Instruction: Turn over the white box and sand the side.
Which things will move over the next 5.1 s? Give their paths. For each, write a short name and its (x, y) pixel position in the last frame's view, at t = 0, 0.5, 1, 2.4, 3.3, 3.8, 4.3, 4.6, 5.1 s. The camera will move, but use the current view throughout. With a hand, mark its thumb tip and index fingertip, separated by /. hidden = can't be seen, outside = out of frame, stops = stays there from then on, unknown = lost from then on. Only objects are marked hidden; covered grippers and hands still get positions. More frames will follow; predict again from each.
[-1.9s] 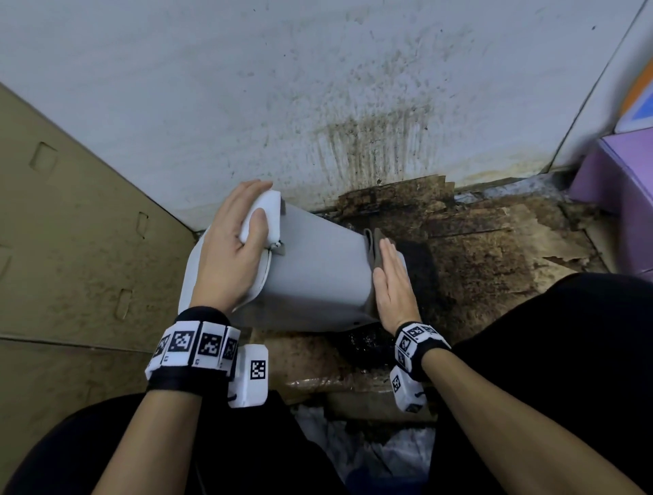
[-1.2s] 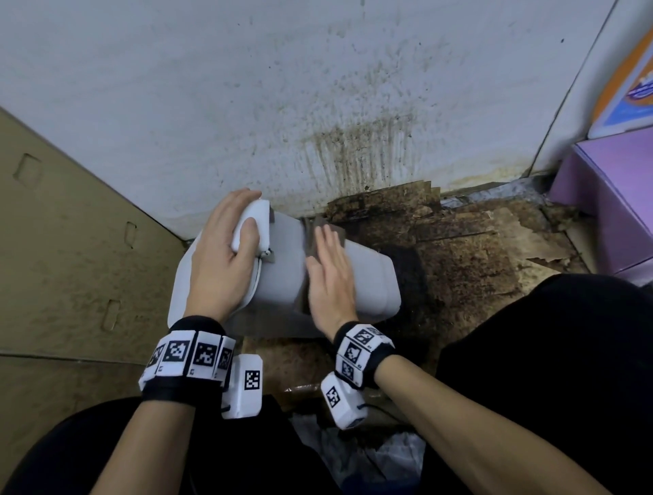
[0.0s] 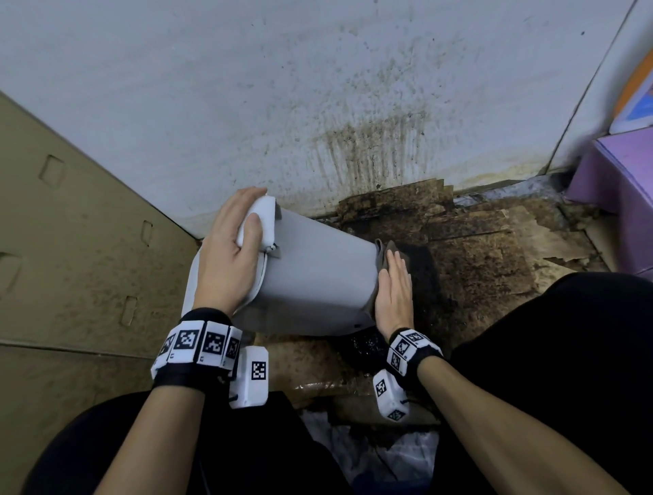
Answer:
folded dark sandpaper: (384, 263) (297, 228) (365, 252) (375, 266) (341, 251) (298, 230) (388, 262) (384, 263) (298, 230)
right hand: (386, 271)/(389, 251) (298, 233)/(293, 207) (368, 252)/(369, 233) (380, 285)/(381, 258) (335, 267)/(339, 238) (297, 250)/(300, 218) (390, 265)/(393, 248) (384, 262)/(391, 245) (295, 251)/(294, 219)

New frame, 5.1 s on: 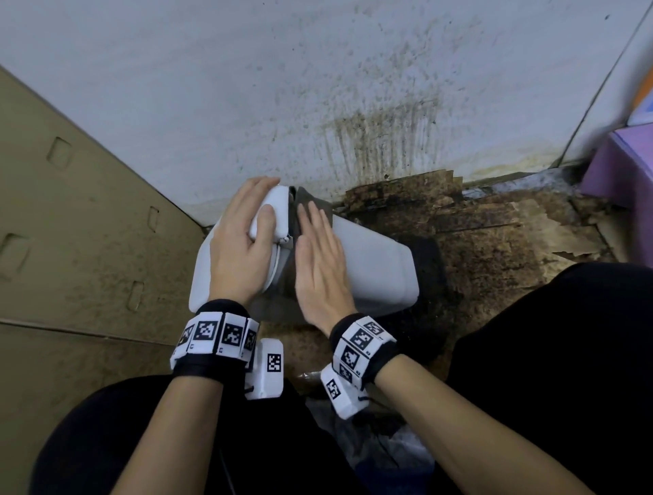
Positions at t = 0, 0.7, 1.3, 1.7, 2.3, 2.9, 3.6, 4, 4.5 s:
folded dark sandpaper: (308, 216) (401, 255) (319, 228) (313, 219) (392, 250) (307, 215) (392, 260) (366, 244) (326, 223)
right hand: (305, 237)/(304, 205) (403, 263)/(411, 247) (319, 242)/(324, 211) (319, 231)/(322, 203) (393, 250)/(400, 235) (297, 241)/(303, 207) (392, 272)/(402, 252) (359, 259)/(372, 237) (327, 244)/(327, 219)

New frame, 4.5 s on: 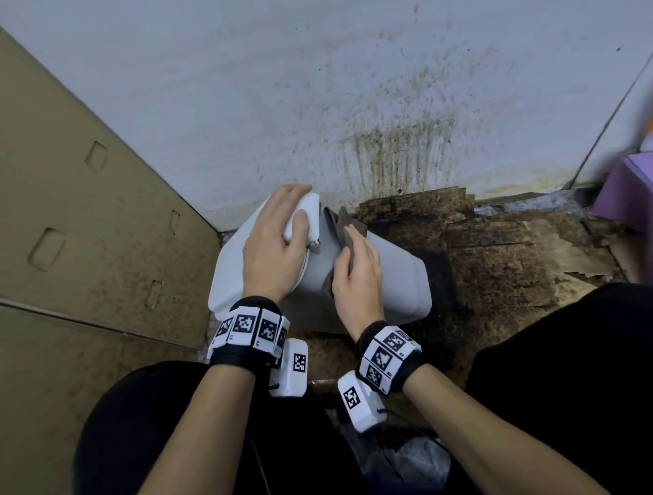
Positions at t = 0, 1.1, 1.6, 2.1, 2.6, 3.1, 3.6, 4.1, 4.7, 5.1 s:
white lidded plastic box: (316, 267) (350, 265) (393, 272) (386, 280) (383, 279) (377, 283) (384, 277) (386, 276) (378, 284) (381, 281)
folded dark sandpaper: (345, 231) (434, 207) (498, 225) (498, 257) (513, 253) (459, 236) (474, 243) (467, 284) (449, 263) (451, 264)
left hand: (298, 210)/(308, 188) (319, 225)/(331, 204) (337, 256)/(295, 245) (322, 237)/(294, 230) (306, 250)/(267, 253) (372, 274)/(281, 283) (367, 270)/(293, 254) (360, 253)/(312, 227) (381, 283)/(324, 258) (398, 299)/(332, 260)
right hand: (346, 250)/(346, 227) (418, 212)/(431, 181) (465, 225)/(494, 198) (470, 247)/(504, 227) (533, 252)/(531, 240) (439, 241)/(440, 217) (446, 248)/(457, 223) (451, 274)/(471, 255) (437, 258)/(441, 239) (420, 271)/(437, 239)

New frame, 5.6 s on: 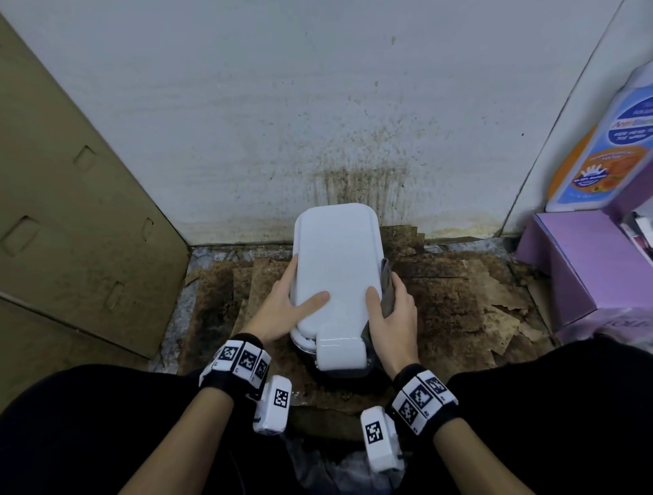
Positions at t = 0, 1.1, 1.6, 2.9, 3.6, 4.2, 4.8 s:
white lidded plastic box: (338, 282) (298, 286) (294, 284) (286, 286) stops
folded dark sandpaper: (387, 288) (358, 293) (303, 284) (294, 293) (351, 332) (319, 312) (332, 318)
left hand: (329, 290)/(313, 249) (298, 283)/(284, 255) (272, 282)/(261, 254) (254, 286)/(245, 258) (251, 289)/(241, 261) (257, 288)/(249, 258) (253, 289)/(243, 260)
right hand: (372, 287)/(394, 270) (361, 296)/(361, 280) (305, 301)/(304, 275) (294, 315)/(291, 288) (349, 335)/(357, 321) (309, 321)/(323, 303) (332, 334)/(338, 315)

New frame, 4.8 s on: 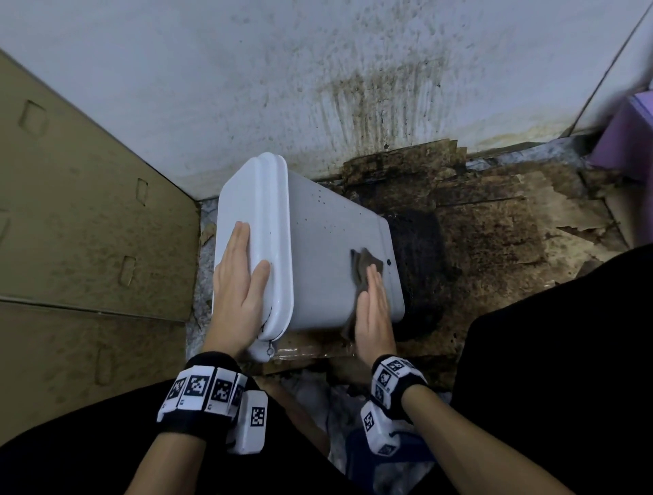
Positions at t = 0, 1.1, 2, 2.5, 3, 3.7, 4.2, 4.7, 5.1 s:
folded dark sandpaper: (363, 274) (358, 264) (355, 259) (381, 273) (319, 258) (389, 280) (330, 258) (303, 229) (307, 199)
right hand: (365, 293)/(370, 268) (351, 283)/(358, 255) (353, 278)/(353, 251) (377, 282)/(383, 263) (312, 285)/(314, 251) (385, 286)/(392, 270) (320, 279)/(325, 248) (296, 260)/(296, 225) (302, 216)/(306, 186)

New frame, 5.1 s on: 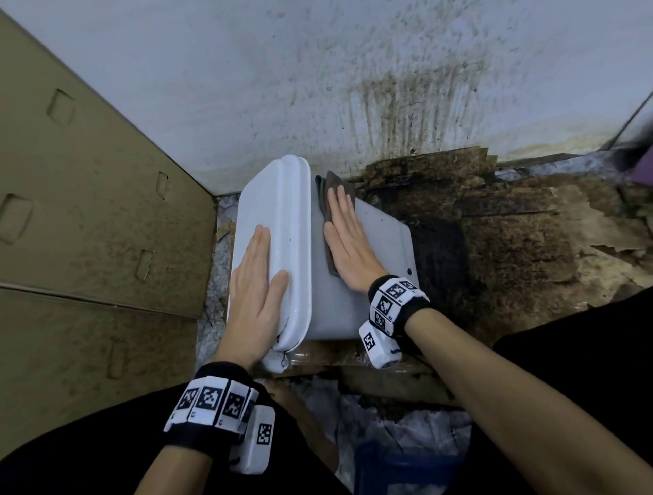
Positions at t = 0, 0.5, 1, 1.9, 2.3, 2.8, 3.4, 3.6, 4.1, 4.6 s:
folded dark sandpaper: (334, 204) (391, 224) (392, 232) (386, 223) (401, 239) (361, 228) (383, 267) (411, 294) (394, 281) (345, 255)
right hand: (328, 221)/(334, 190) (385, 235)/(392, 216) (382, 234)/(392, 217) (376, 237)/(391, 219) (395, 242)/(403, 230) (348, 243)/(359, 217) (380, 288)/(382, 261) (406, 304)/(412, 285) (379, 288)/(395, 269) (337, 280)/(334, 248)

